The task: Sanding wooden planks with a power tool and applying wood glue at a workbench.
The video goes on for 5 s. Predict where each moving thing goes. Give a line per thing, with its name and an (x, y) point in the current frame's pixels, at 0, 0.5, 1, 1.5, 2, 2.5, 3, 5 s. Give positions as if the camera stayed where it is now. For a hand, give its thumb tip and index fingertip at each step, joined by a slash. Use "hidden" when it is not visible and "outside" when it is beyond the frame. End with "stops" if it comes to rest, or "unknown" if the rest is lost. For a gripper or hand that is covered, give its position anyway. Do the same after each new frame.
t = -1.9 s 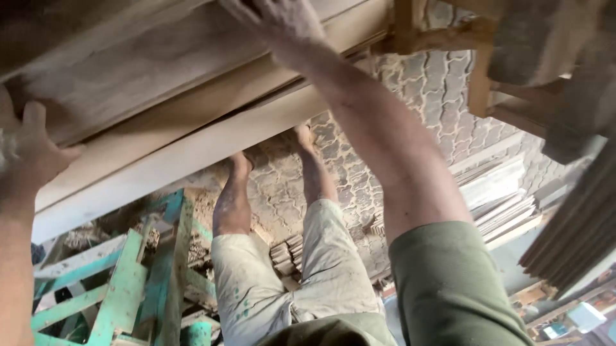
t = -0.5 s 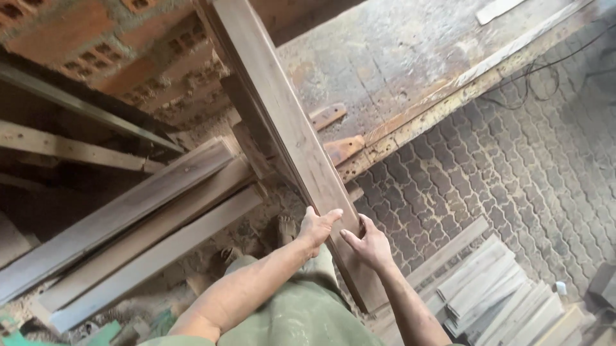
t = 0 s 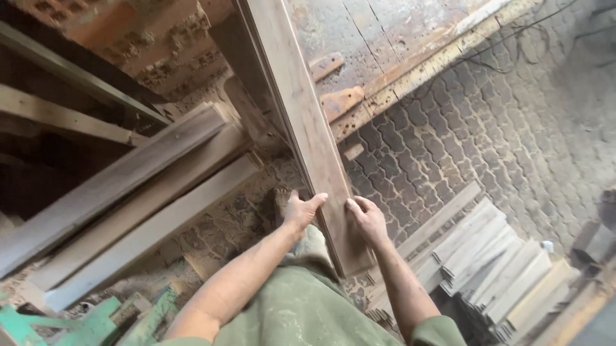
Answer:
bundle of long wooden planks: (306, 130) (292, 164) (274, 153) (271, 155) (211, 193) (208, 238) (180, 211) (106, 225)
left hand: (319, 197)/(308, 196) (284, 221)/(287, 215) (236, 230)/(242, 209) (227, 205)/(232, 193) (161, 239)/(186, 220) (165, 249)/(182, 240) (102, 257)/(114, 235) (106, 213)/(136, 212)
right hand: (347, 204)/(353, 200) (296, 229)/(304, 211) (276, 175)/(293, 168) (268, 212)/(271, 203) (251, 168)/(251, 157) (253, 234)/(256, 226) (194, 208)/(194, 209) unknown

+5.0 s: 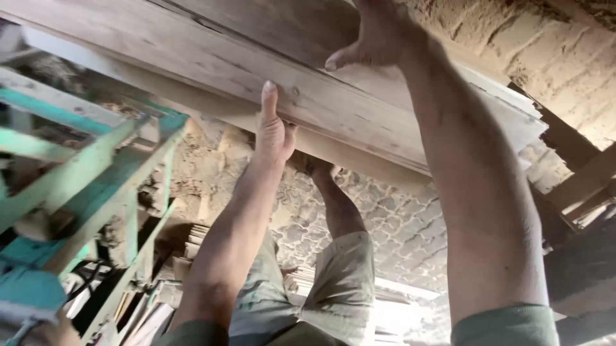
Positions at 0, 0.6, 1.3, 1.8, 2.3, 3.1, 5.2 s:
bundle of long wooden planks: (241, 72) (318, 78) (318, 78) hidden hidden hidden hidden
bundle of planks with a knotted top board: hidden hidden hidden hidden hidden outside (389, 337)
left hand: (273, 90)/(283, 87) (313, 211)/(288, 188) (367, 231)/(390, 184) outside outside outside (392, 331)/(389, 323)

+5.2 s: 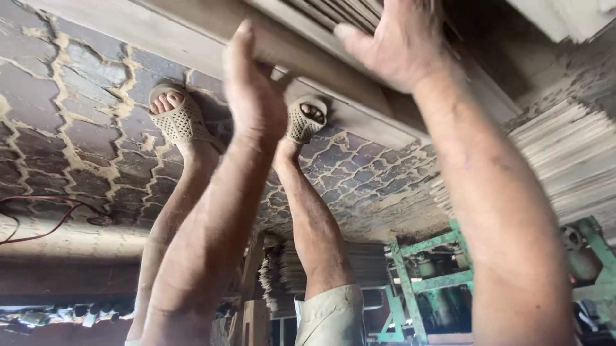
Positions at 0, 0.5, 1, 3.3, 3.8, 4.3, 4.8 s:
bundle of planks with a knotted top board: (279, 48) (266, 41) (257, 66) outside outside outside outside
bundle of pale short planks: hidden (343, 17) (341, 20) outside outside outside outside
left hand: (257, 41)/(264, 34) (282, 33)/(243, 28) (264, 58)/(258, 68) outside outside outside outside

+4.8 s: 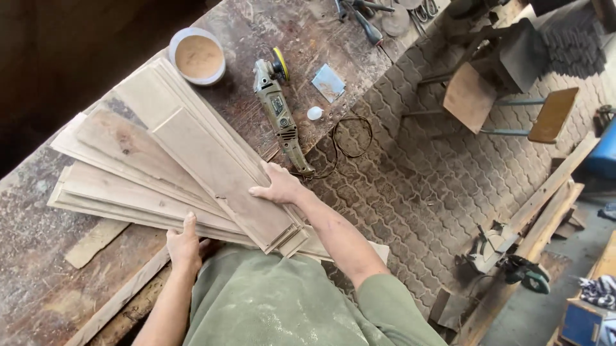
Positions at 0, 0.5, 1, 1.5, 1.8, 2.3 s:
bundle of planks with a knotted top board: (159, 187) (161, 195) (167, 184) (180, 168) (226, 136) (263, 111)
bundle of pale short planks: (214, 159) (214, 165) (214, 165) (231, 149) (251, 116) (283, 89)
small white glue bottle: (315, 113) (314, 116) (349, 75) stops
angle grinder with yellow sanding disc: (278, 111) (278, 111) (278, 111) (278, 99) (301, 99) (330, 79)
left hand: (191, 211)/(175, 228) (186, 213)/(172, 233) (210, 201)/(191, 220) (237, 174)/(207, 197) (260, 141)/(233, 155) (270, 35)/(259, 17)
right hand: (252, 193)/(262, 163) (309, 114)/(321, 102) (343, 80)/(361, 73) (279, 126)/(288, 99) (307, 126)/(312, 97) (334, 108)/(344, 81)

